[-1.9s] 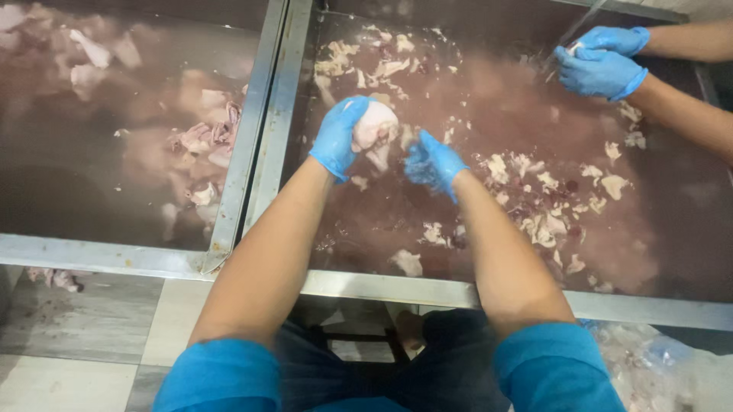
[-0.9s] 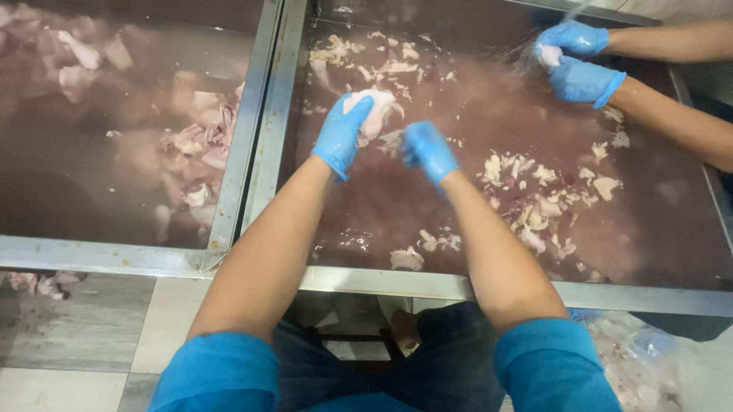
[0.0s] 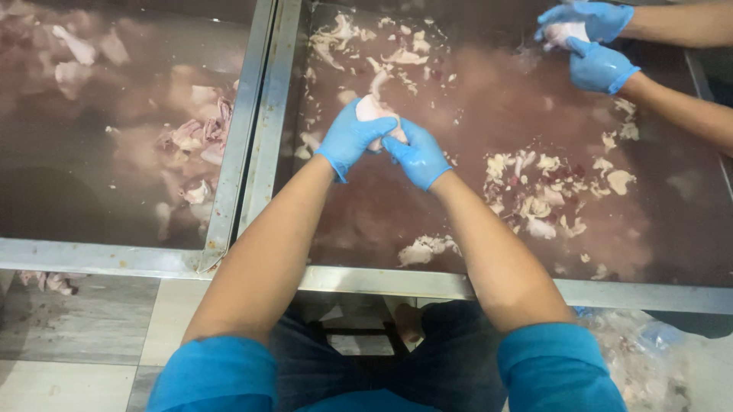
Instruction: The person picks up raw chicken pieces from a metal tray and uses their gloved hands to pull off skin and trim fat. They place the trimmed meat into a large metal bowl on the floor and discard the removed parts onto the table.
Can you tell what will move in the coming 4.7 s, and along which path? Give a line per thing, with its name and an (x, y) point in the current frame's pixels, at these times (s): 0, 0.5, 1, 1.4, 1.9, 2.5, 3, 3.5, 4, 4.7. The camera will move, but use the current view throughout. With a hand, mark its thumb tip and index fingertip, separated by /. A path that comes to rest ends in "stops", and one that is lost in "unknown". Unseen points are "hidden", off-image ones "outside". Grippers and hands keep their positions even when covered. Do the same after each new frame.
plump raw chicken piece: (379, 119) (378, 114) (389, 124) (383, 115) (382, 113) (383, 117) (387, 122) (249, 77) hidden hidden
left hand: (390, 119)/(389, 111) (387, 119)/(384, 105) (395, 127)/(393, 115) (385, 111)/(385, 102) (393, 121)/(385, 108) (397, 126)/(392, 108) (383, 107)/(389, 99) (240, 63)/(245, 58) (299, 39)/(278, 41) (399, 113)/(414, 137)
right hand: (385, 139)/(380, 126) (397, 129)/(393, 130) (426, 119)/(419, 131) (409, 120)/(411, 113) (417, 110)/(411, 112) (419, 124)/(419, 121) (418, 117)/(424, 121) (382, 187)/(387, 189) (371, 230)/(375, 229) (410, 131)/(401, 114)

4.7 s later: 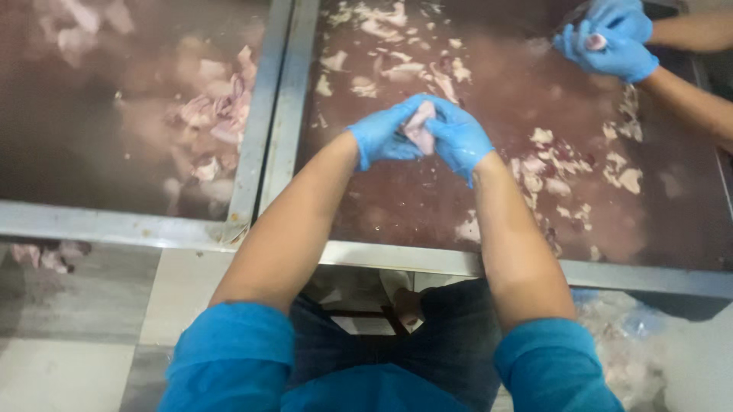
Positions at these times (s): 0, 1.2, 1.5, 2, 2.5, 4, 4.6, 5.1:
raw chicken wing: (420, 126) (400, 114) (406, 114) (416, 124) (387, 103) (398, 106) (415, 107) (418, 107)
left hand: (416, 103)/(426, 128) (391, 116)/(388, 109) (398, 116)/(398, 113) (400, 117)/(399, 112) (378, 80)/(378, 86) (389, 104)/(391, 98) (400, 107)/(396, 98) (413, 103)/(415, 100)
right hand: (427, 121)/(418, 105) (413, 127)/(417, 104) (414, 124)/(416, 109) (428, 114)/(429, 112) (439, 102)/(435, 104) (409, 115)/(409, 95) (438, 100)/(431, 94) (420, 112)/(424, 100)

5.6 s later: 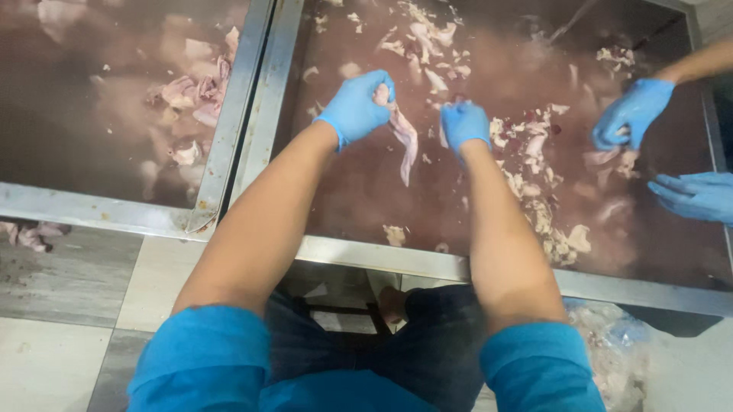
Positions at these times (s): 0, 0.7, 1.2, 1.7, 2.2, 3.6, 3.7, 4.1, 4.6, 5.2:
raw chicken wing: (397, 119) (397, 108) (395, 84) (402, 97) (391, 82) (418, 94) (421, 98) (411, 92) (406, 103) (417, 97)
left hand: (388, 102)/(389, 96) (381, 96)/(381, 91) (386, 80)/(385, 75) (386, 79)/(386, 78) (383, 75)/(388, 90) (409, 89)/(408, 78) (408, 91)/(408, 78) (390, 85)/(396, 83) (393, 100)/(404, 83) (404, 73)/(413, 82)
right hand: (446, 104)/(452, 106) (408, 117)/(408, 98) (413, 98)/(408, 87) (423, 82)/(427, 84) (390, 100)/(392, 95) (434, 92)/(429, 93) (447, 87)/(442, 84) (447, 128)/(443, 134) (403, 112)/(409, 85) (422, 102)/(426, 74)

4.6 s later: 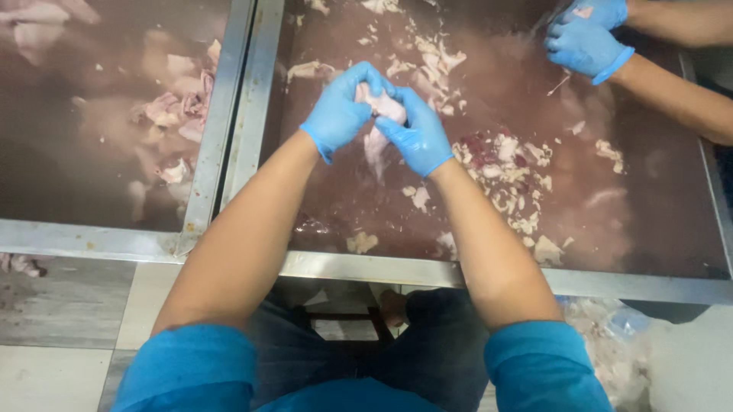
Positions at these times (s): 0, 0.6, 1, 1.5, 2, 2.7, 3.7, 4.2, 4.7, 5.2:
raw chicken wing: (383, 110) (393, 103) (385, 90) (386, 88) (373, 88) (378, 82) (380, 86) (381, 88) (376, 87) (363, 121)
left hand: (370, 107)/(379, 90) (379, 80)/(389, 88) (378, 82)/(388, 90) (380, 85)/(382, 98) (358, 78)/(366, 77) (370, 85)/(373, 76) (377, 84)/(386, 82) (373, 88)/(379, 80) (356, 77)/(366, 75) (362, 94)/(367, 108)
right hand: (380, 119)/(384, 92) (398, 107)/(400, 79) (386, 115)/(390, 91) (397, 89)/(400, 88) (426, 108)/(424, 111) (380, 103)/(385, 100) (378, 109)/(388, 97) (378, 116)/(381, 116) (411, 131)/(413, 140) (365, 124)/(368, 107)

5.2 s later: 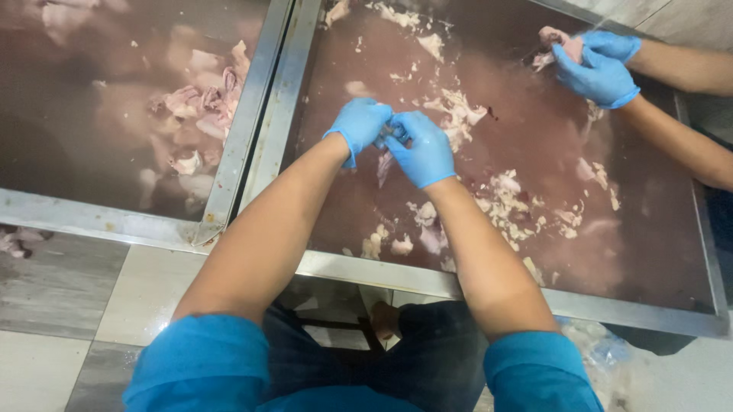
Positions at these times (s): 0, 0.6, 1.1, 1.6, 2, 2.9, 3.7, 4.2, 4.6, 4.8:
raw chicken wing: (386, 137) (386, 138) (389, 133) (388, 112) (400, 121) (401, 131) (425, 123) (397, 124) (402, 130) (425, 124)
left hand: (388, 112)/(390, 125) (389, 117)/(390, 131) (393, 121)/(393, 135) (366, 91)/(378, 100) (396, 105)/(399, 115) (403, 93)/(400, 108) (413, 146)/(415, 148) (385, 110)/(394, 122) (391, 115)/(397, 127) (393, 110)/(400, 119)
right hand: (389, 140)/(394, 125) (393, 133)/(400, 130) (400, 126)/(407, 126) (427, 170)/(425, 169) (403, 138)/(407, 125) (390, 140)/(400, 135) (451, 113)/(439, 124) (431, 156)/(420, 157) (408, 144)/(411, 116) (429, 123)/(426, 119)

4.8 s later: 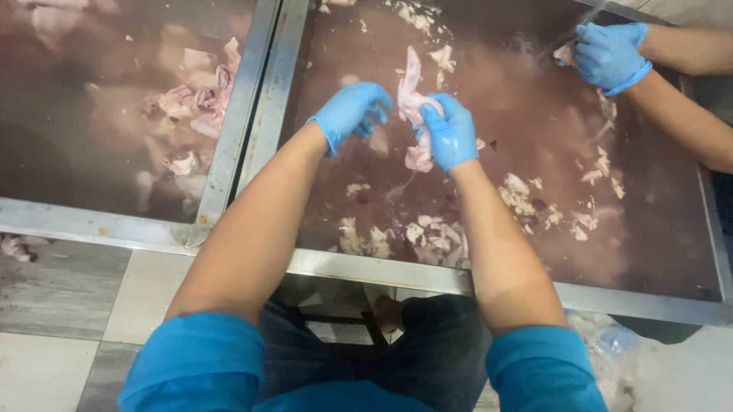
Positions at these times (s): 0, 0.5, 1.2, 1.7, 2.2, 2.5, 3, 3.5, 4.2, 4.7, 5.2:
raw chicken wing: (416, 110) (404, 120) (388, 106) (383, 98) (210, 24) hidden hidden hidden hidden hidden hidden
small raw chicken piece: hidden hidden hidden hidden hidden hidden (393, 217) (393, 145) (370, 111) (401, 117) (400, 111)
left hand: (382, 96)/(391, 106) (398, 107)/(401, 101) (378, 90)/(379, 100) (359, 79)/(359, 82) (194, 39)/(216, 29) (244, 31)/(258, 22) (332, 48)/(336, 60) (391, 168)/(390, 138) (371, 118)/(370, 105) (389, 127)/(403, 107) (402, 131)/(399, 109)
right hand: (420, 108)/(417, 105) (419, 105)/(410, 107) (394, 120)/(404, 113) (412, 103)/(413, 108) (382, 223)/(385, 225) (391, 244)/(395, 244) (384, 211)/(384, 205) (399, 143)/(400, 142) (422, 139)/(408, 148) (420, 112)/(409, 105) (414, 118)/(414, 93)

